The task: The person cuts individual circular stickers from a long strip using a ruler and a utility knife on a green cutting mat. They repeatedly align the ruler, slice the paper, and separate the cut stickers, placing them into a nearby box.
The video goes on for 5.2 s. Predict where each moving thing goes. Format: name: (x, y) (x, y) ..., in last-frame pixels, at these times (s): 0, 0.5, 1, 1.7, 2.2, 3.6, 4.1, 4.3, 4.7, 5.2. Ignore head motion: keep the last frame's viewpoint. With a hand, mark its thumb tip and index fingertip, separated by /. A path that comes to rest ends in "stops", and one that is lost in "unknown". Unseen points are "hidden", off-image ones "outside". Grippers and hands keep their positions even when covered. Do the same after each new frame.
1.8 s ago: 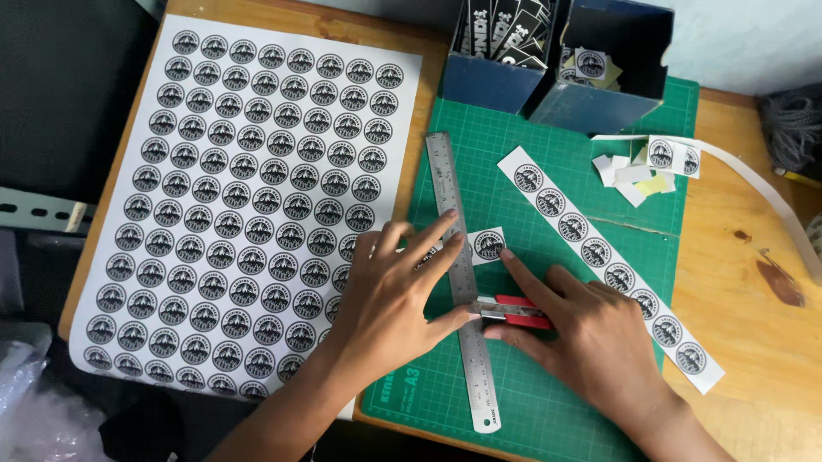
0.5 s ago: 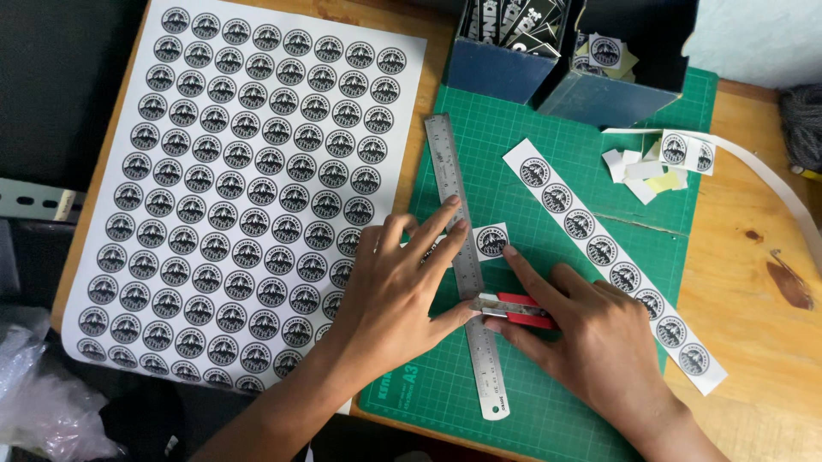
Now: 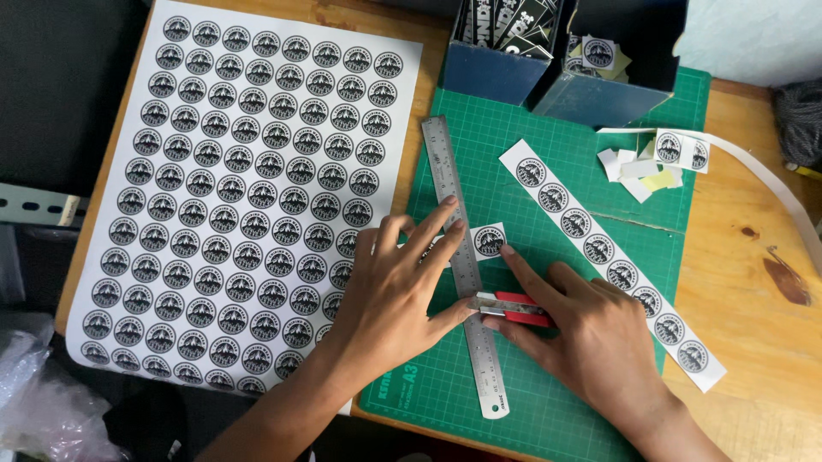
red utility knife: (521, 309) (550, 277) (499, 260) (508, 291) (514, 315) (536, 343) stops
short sticker strip: (430, 248) (400, 256) (368, 264) (386, 260) hidden hidden (367, 259) stops
square-cut logo sticker: (488, 241) (488, 241) (488, 241) (488, 241) (488, 241) (478, 235) (487, 231) (487, 235) (490, 231) (504, 222)
left hand: (474, 306)/(462, 225) (484, 303)/(461, 240) (485, 306)/(461, 256) (482, 303)/(464, 265) (485, 303)/(463, 261) (467, 287)/(471, 261) stops
right hand: (491, 322)/(502, 247) (541, 306)/(539, 257) (505, 293)/(497, 229) (501, 304)/(489, 234) (520, 351)/(510, 281) (488, 251)/(490, 218) (503, 230)/(502, 203) (500, 232)/(502, 216) (500, 225)/(498, 213) (521, 214)/(515, 204)

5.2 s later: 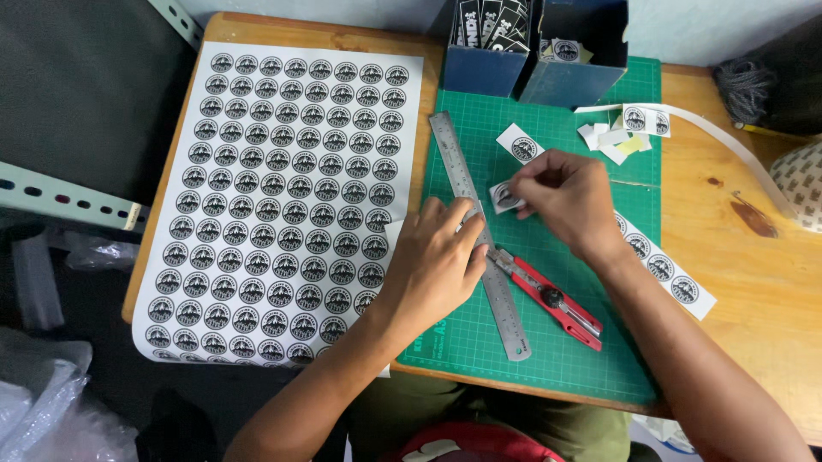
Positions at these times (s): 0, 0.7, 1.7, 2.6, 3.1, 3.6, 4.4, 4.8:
red utility knife: (547, 296) (547, 296) (537, 289) (502, 284) (505, 293) (506, 294) (515, 297) (558, 216)
short sticker strip: (393, 231) (398, 224) (450, 225) (473, 231) (470, 233) (469, 225) (467, 226) (460, 221)
square-cut logo sticker: (506, 195) (572, 109) hidden hidden hidden hidden hidden hidden
square-cut logo sticker: hidden hidden hidden (505, 229) (506, 224) (503, 210) stops
left hand: (481, 249)/(481, 223) (488, 242)/(485, 219) (434, 234)/(457, 191) (462, 229)/(471, 222) (477, 236)/(467, 230) (458, 227)/(475, 201) (490, 242)/(481, 207) (503, 263)/(483, 206)
right hand: (519, 186)/(513, 179) (590, 111)/(595, 95) (529, 321)/(556, 292) (499, 296)/(496, 245) (499, 300)/(496, 247) (503, 301)/(495, 247) (508, 306)/(499, 250) (534, 235)/(532, 211)

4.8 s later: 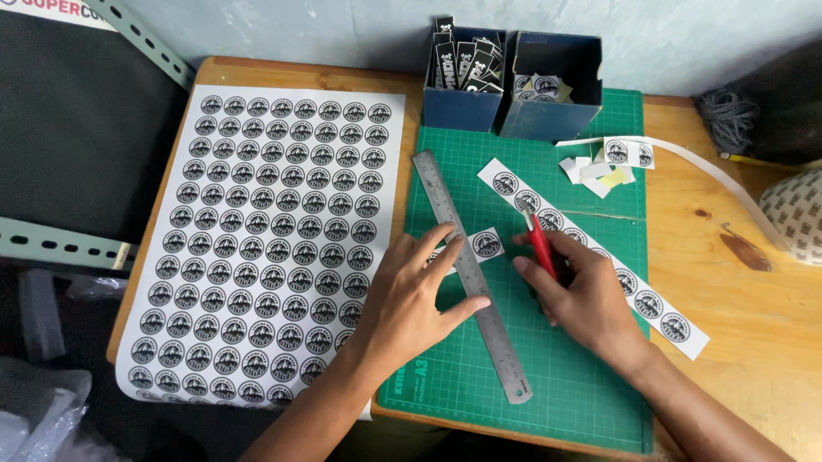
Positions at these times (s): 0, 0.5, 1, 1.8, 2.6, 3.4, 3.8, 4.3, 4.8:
red utility knife: (541, 250) (551, 247) (548, 244) (547, 246) (530, 260) (477, 248) (481, 263) (523, 321) (531, 331)
left hand: (484, 300)/(462, 243) (489, 297)/(463, 243) (488, 300)/(464, 245) (490, 299)/(465, 247) (487, 300)/(462, 247) (489, 297)/(461, 250) (486, 294)/(460, 253) (482, 298)/(457, 255) (470, 289)/(461, 259)
right hand: (517, 270)/(516, 245) (524, 264)/(520, 245) (525, 268)/(520, 247) (523, 268)/(517, 248) (519, 282)/(521, 233) (504, 297)/(488, 237) (518, 312)/(492, 256) (522, 341)/(513, 292) (495, 262)/(486, 220)

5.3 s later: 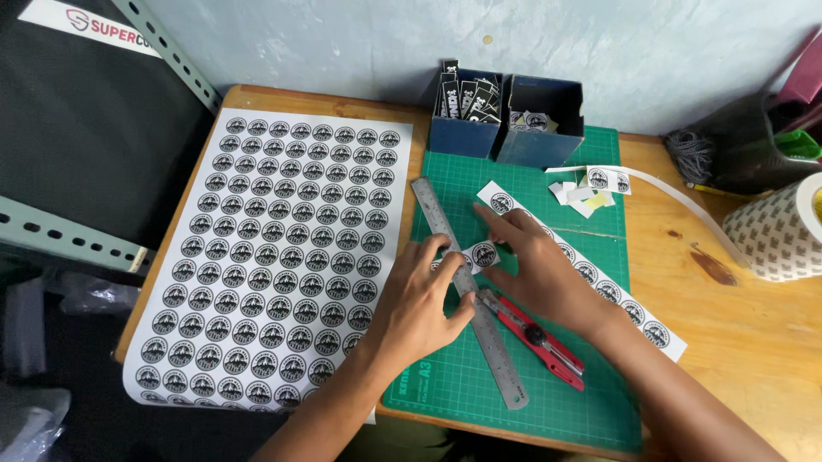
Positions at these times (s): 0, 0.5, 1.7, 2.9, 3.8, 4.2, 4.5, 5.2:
short sticker strip: (438, 267) (439, 265) hidden hidden hidden (454, 267) stops
square-cut logo sticker: (484, 255) (482, 242) (470, 251) (470, 250) (473, 253) (531, 175) (555, 108) hidden
left hand: (469, 295)/(461, 267) (468, 295)/(463, 262) (449, 258)/(443, 262) (457, 257)/(456, 263) (461, 259)/(459, 265) (466, 263)/(467, 270) (452, 268)/(459, 261) (446, 274)/(459, 260)
right hand: (489, 273)/(477, 221) (494, 245)/(490, 199) (481, 264)/(477, 227) (489, 257)/(486, 229) (486, 259)/(478, 259) (546, 183)/(540, 187) (570, 113)/(564, 121) (567, 99)/(566, 104)

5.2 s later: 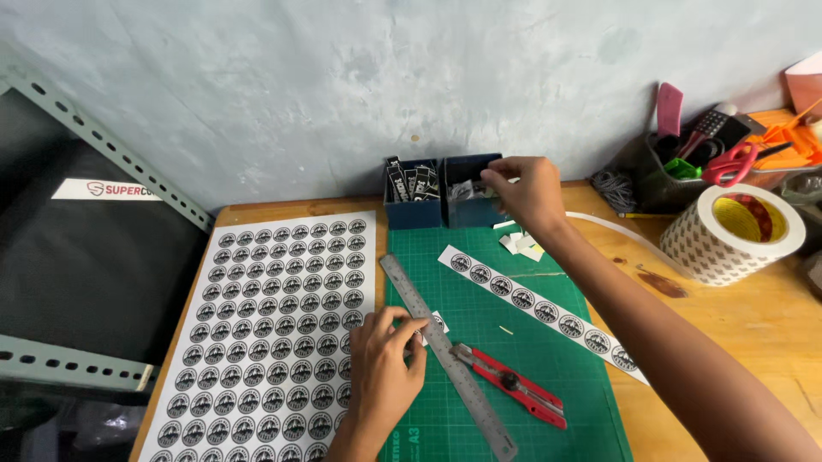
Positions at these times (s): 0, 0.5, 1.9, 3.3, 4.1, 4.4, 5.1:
red utility knife: (509, 382) (502, 375) (460, 398) (459, 400) (458, 400) (475, 345) (464, 336)
left hand: (417, 339)/(426, 324) (431, 334)/(423, 317) (433, 340)/(415, 346) (437, 343)/(425, 318) (438, 344)/(427, 319) (450, 356)/(429, 320) (452, 358)/(433, 336)
right hand: (484, 172)/(485, 175) (503, 404)/(521, 375) (471, 402)/(450, 351) (465, 394)/(451, 349) (462, 397)/(449, 348) (474, 373)/(470, 329) (487, 363)/(451, 317)

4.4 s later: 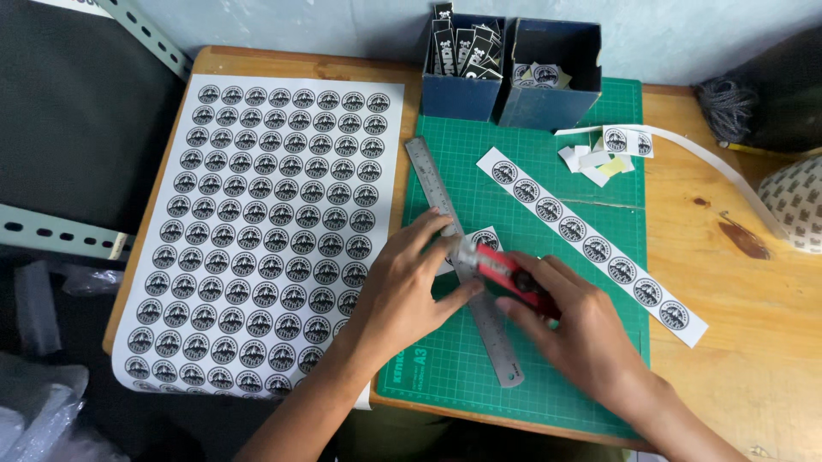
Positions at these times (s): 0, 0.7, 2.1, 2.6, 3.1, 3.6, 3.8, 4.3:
red utility knife: (509, 275) (497, 262) (545, 340) stops
short sticker strip: (444, 266) hidden (466, 256) (464, 255) (462, 253) (460, 252) (458, 252) (449, 255)
square-cut logo sticker: (484, 240) (484, 240) (484, 240) (484, 244) (486, 238) (554, 168) (568, 129) hidden
left hand: (480, 284)/(461, 238) (482, 286)/(462, 257) (474, 272)/(462, 247) (473, 271)/(457, 248) (467, 275)/(461, 244) (469, 271)/(459, 250) (469, 270)/(458, 249) (434, 262)/(457, 232)
right hand: (503, 307)/(507, 256) (518, 296)/(488, 239) (498, 268)/(500, 214) (486, 265)/(470, 197) (496, 231)/(484, 168) (562, 159)/(573, 101) (582, 118)/(594, 70) (583, 137)/(579, 128)

